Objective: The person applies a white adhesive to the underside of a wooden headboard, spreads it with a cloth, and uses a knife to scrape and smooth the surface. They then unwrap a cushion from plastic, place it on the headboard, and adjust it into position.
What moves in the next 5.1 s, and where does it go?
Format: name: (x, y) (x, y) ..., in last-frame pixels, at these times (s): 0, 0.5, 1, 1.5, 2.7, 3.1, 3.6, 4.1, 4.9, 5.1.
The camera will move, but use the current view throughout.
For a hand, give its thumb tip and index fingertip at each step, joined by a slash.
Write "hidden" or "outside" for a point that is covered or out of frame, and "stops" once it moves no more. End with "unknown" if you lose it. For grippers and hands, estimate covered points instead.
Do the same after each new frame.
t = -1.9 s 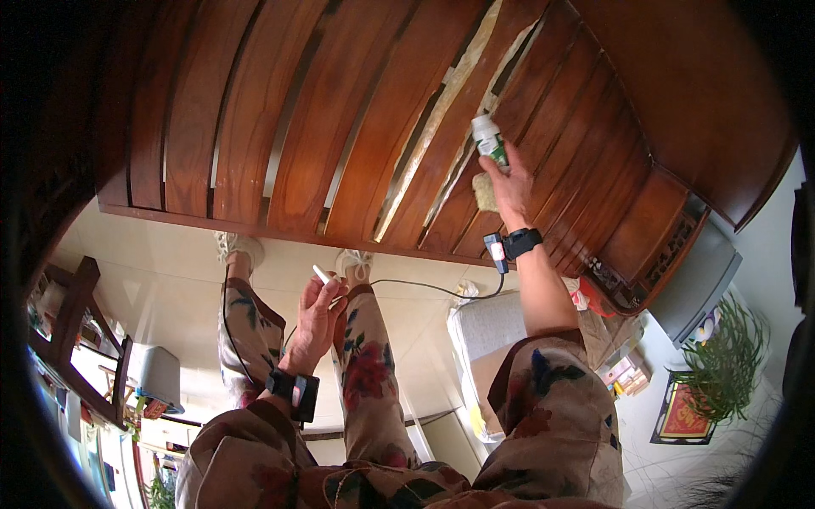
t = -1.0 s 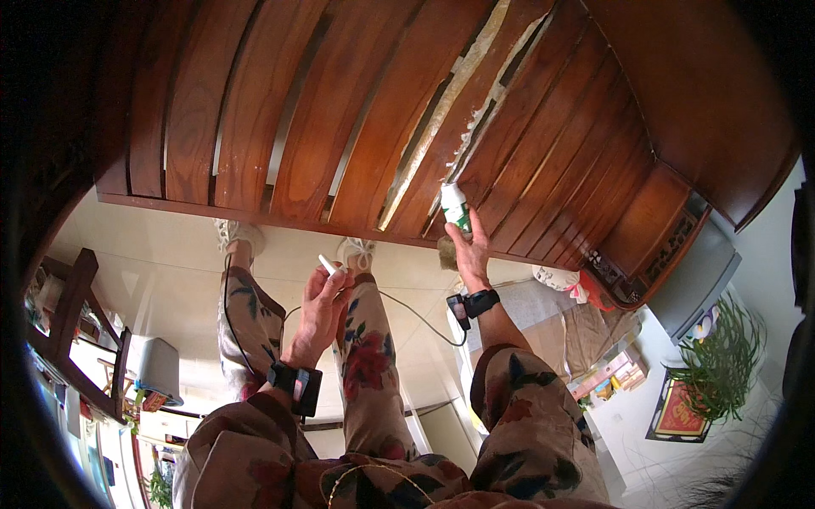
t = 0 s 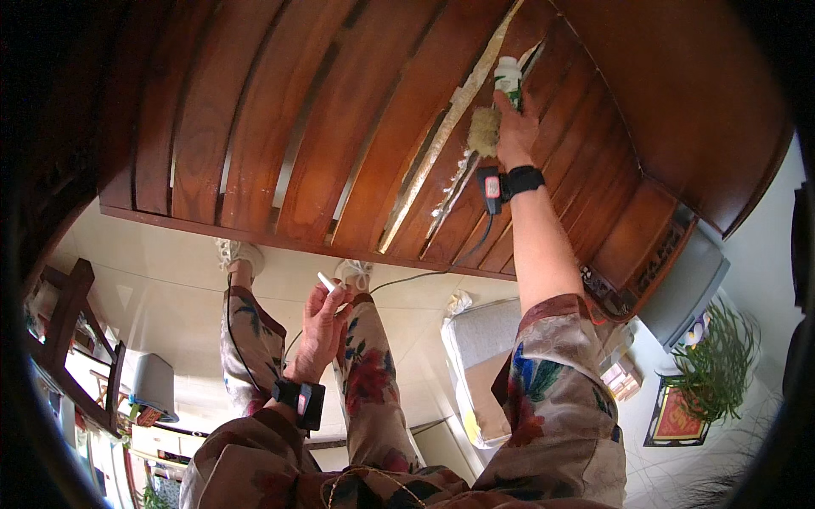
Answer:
white bottle with green label: (508, 83) (502, 82) (488, 114) (468, 151) (419, 231) (435, 170) (426, 173) (413, 201) (514, 170) (513, 170)
crumpled olive cloth: (484, 131) (485, 133) (474, 166) (456, 202) (404, 273) (406, 216) (401, 219) (393, 245) (475, 204) (468, 200)
right hand: (494, 90)/(519, 87) (492, 88)/(516, 83) (476, 127)/(498, 114) (460, 166)/(481, 149) (407, 245)/(432, 229) (422, 184)/(442, 173) (415, 184)/(434, 173) (401, 215)/(422, 200) (503, 180)/(517, 176) (500, 182)/(517, 174)

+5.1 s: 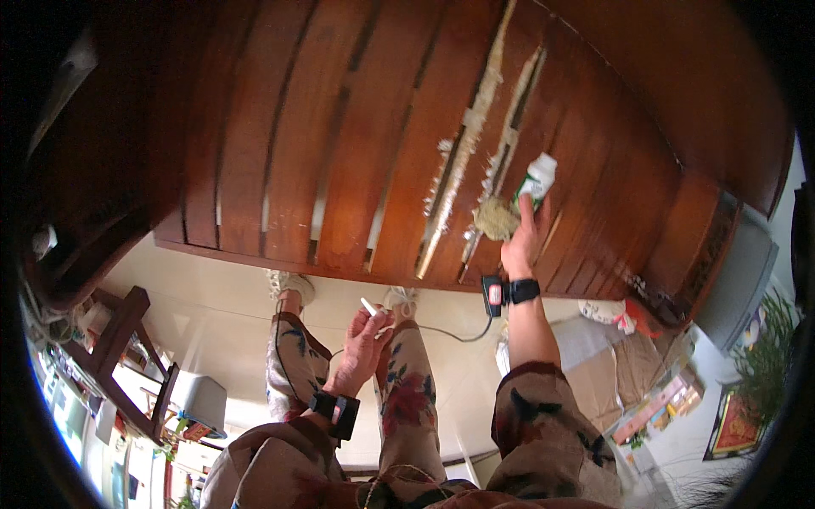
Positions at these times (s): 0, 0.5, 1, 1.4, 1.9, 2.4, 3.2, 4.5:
white bottle with green label: (536, 183) (470, 227) (358, 243) (487, 43) (564, 18) (542, 12) (575, 40) (553, 83)
white nozzle cap: (371, 309) (367, 300) (341, 306) (308, 283) (287, 95) (287, 99) (280, 100) (273, 101)
crumpled olive cloth: (497, 219) (428, 265) (362, 286) (466, 122) (563, 74) (542, 59) (555, 80) (538, 131)
left hand: (376, 314)/(380, 309) (376, 303)/(380, 298) (350, 303)/(350, 301) (318, 284)/(312, 276) (292, 99)/(276, 85) (296, 98)/(278, 86) (290, 97)/(272, 80) (283, 100)/(269, 88)
right hand: (524, 197)/(543, 186) (459, 250)/(471, 217) (355, 267)/(371, 235) (480, 67)/(496, 52) (557, 21)/(579, 31) (527, 17)/(556, 20) (561, 44)/(583, 60) (547, 89)/(559, 97)

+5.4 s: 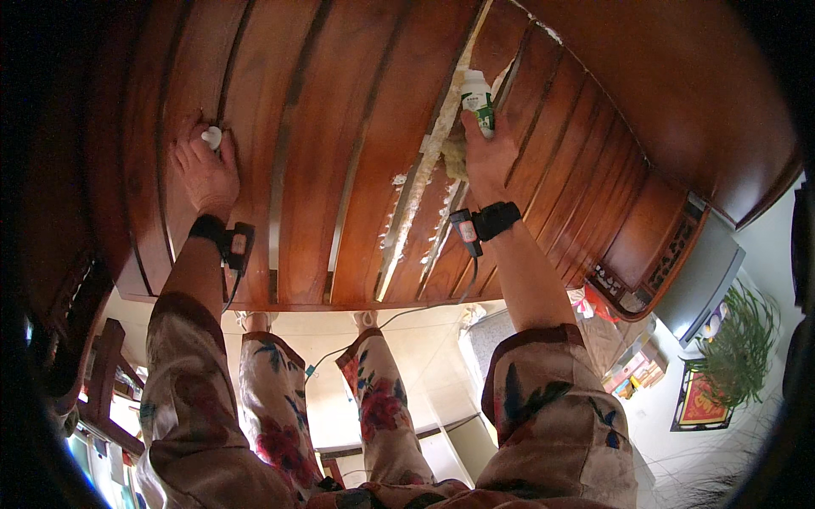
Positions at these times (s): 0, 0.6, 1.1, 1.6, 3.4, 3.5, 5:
white bottle with green label: (478, 102) (473, 123) (474, 112) (482, 119) (372, 302) (372, 302) (416, 287)
white nozzle cap: (211, 137) (211, 135) (211, 134) (211, 133) (199, 124) stops
crumpled olive cloth: (455, 157) (449, 178) (453, 171) (456, 173) (337, 324) (337, 323) (383, 314)
right hand: (465, 112)/(488, 110) (461, 135)/(479, 135) (460, 123)/(480, 121) (469, 131)/(486, 128) (360, 309)/(374, 307) (360, 309)/(374, 307) (405, 293)/(419, 290)

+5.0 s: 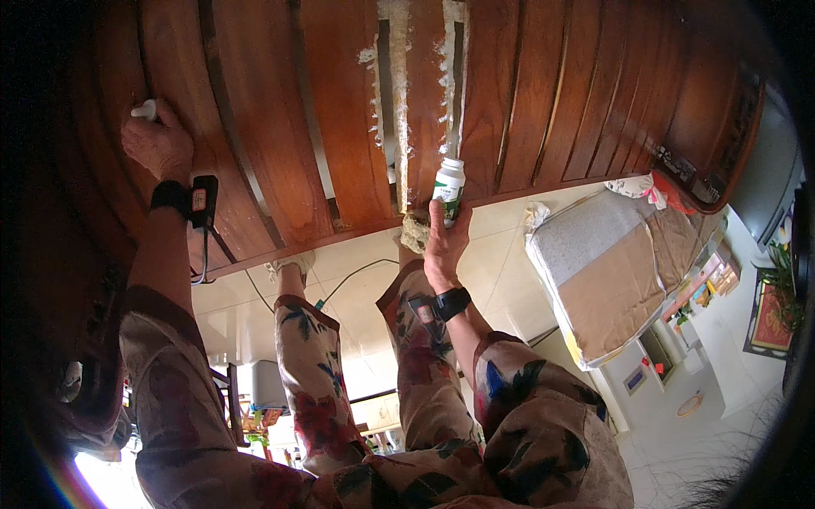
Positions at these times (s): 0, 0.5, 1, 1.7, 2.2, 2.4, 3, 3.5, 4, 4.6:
white bottle with green label: (448, 191) (484, 104) (533, 234) (553, 450) (568, 503) outside (663, 428) (710, 338) (737, 259) (718, 239)
white nozzle cap: (145, 111) (148, 111) (149, 120) outside outside outside (693, 455) (742, 352) (774, 264) (768, 230)
crumpled olive cloth: (415, 233) (454, 160) (478, 283) (549, 457) (556, 502) outside (642, 440) (693, 363) (725, 291) (721, 266)
left hand: (161, 97)/(143, 105) (160, 100)/(140, 103) (157, 109)/(144, 107) (558, 497)/(581, 502) outside outside (683, 466)/(696, 439) (739, 366)/(747, 323) (775, 267)/(767, 256) (768, 240)/(765, 237)
right hand: (435, 200)/(455, 194) (473, 121)/(488, 117) (512, 261)/(527, 220) (543, 463)/(576, 423) (554, 508)/(587, 487) outside (664, 430)/(659, 426) (710, 344)/(707, 331) (742, 260)/(731, 256) (719, 215)/(714, 242)

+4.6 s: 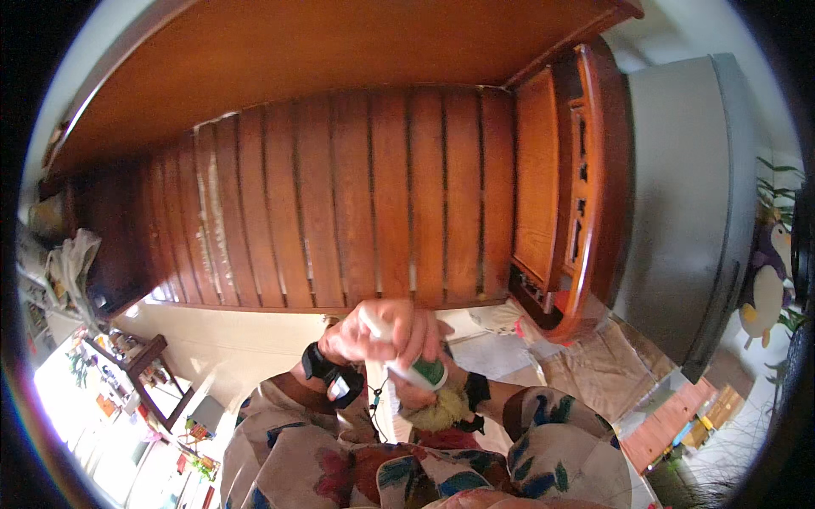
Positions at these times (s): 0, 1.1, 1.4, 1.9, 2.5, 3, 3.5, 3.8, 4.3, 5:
white bottle with green label: (418, 365) (766, 222) hidden hidden hidden hidden hidden hidden hidden hidden
crumpled olive cloth: (438, 410) (750, 264) (603, 327) (507, 164) (511, 119) (507, 112) (509, 112) (509, 114) (517, 121) (505, 169)
left hand: (384, 351)/(389, 345) (300, 204)/(301, 200) (325, 176)/(308, 163) (338, 149)/(313, 140) stops
right hand: (397, 328)/(374, 362) (775, 239)/(772, 234) (645, 272)/(636, 265) (506, 137)/(512, 141) (503, 100)/(492, 92) (499, 94)/(492, 84) (501, 95)/(493, 87) (499, 95)/(496, 83) (511, 104)/(497, 95) (509, 144)/(507, 151)

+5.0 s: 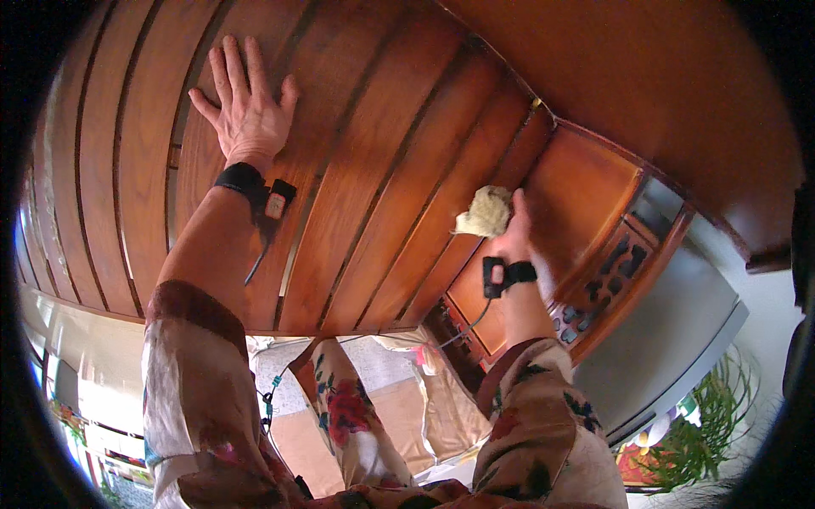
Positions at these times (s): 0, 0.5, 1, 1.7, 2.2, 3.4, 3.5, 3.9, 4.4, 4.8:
crumpled olive cloth: (485, 213) (374, 332) outside hidden hidden hidden hidden hidden hidden hidden
left hand: (287, 72)/(252, 34) (280, 136)/(267, 85) outside unknown
right hand: (511, 191)/(498, 191) (388, 324)/(386, 311) outside unknown

